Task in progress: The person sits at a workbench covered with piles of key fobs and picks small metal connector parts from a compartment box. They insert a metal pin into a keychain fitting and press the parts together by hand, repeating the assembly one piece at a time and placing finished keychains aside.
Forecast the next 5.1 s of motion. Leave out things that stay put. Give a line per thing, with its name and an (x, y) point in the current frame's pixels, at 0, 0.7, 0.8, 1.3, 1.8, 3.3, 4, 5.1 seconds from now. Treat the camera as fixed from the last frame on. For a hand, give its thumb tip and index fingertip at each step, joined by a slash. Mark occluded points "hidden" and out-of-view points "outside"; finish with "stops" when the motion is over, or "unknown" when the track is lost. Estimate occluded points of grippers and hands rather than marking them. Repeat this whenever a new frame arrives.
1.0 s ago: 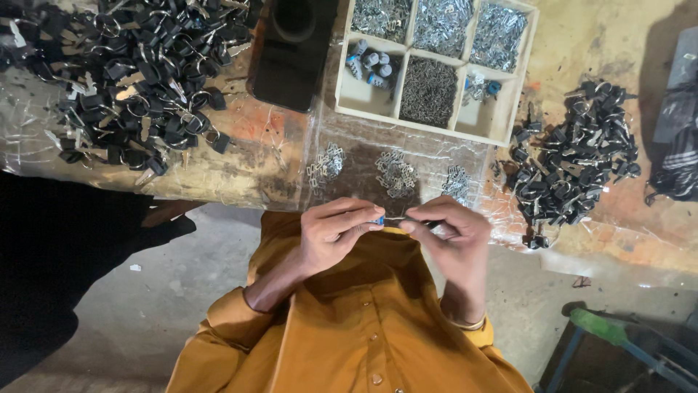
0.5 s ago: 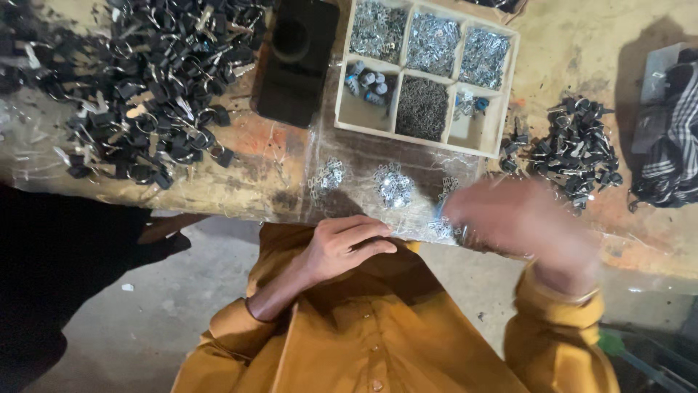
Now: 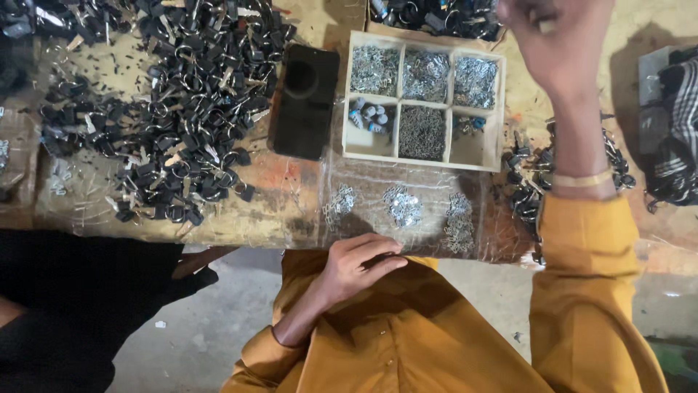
left hand: (402, 262)/(397, 246) (376, 199)/(379, 191) (368, 171)/(369, 163) (376, 137)/(377, 130) (367, 140)/(392, 122) (414, 140)/(416, 122) (416, 143)/(417, 127) (419, 144)/(417, 130)

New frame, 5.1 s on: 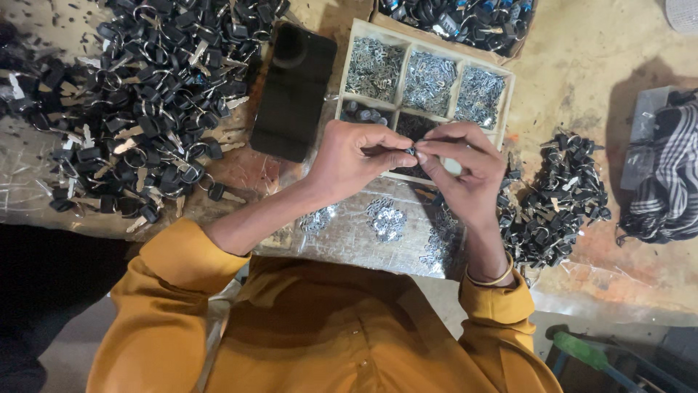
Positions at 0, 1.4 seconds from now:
right hand: (422, 157)/(426, 145) (433, 147)/(434, 138)

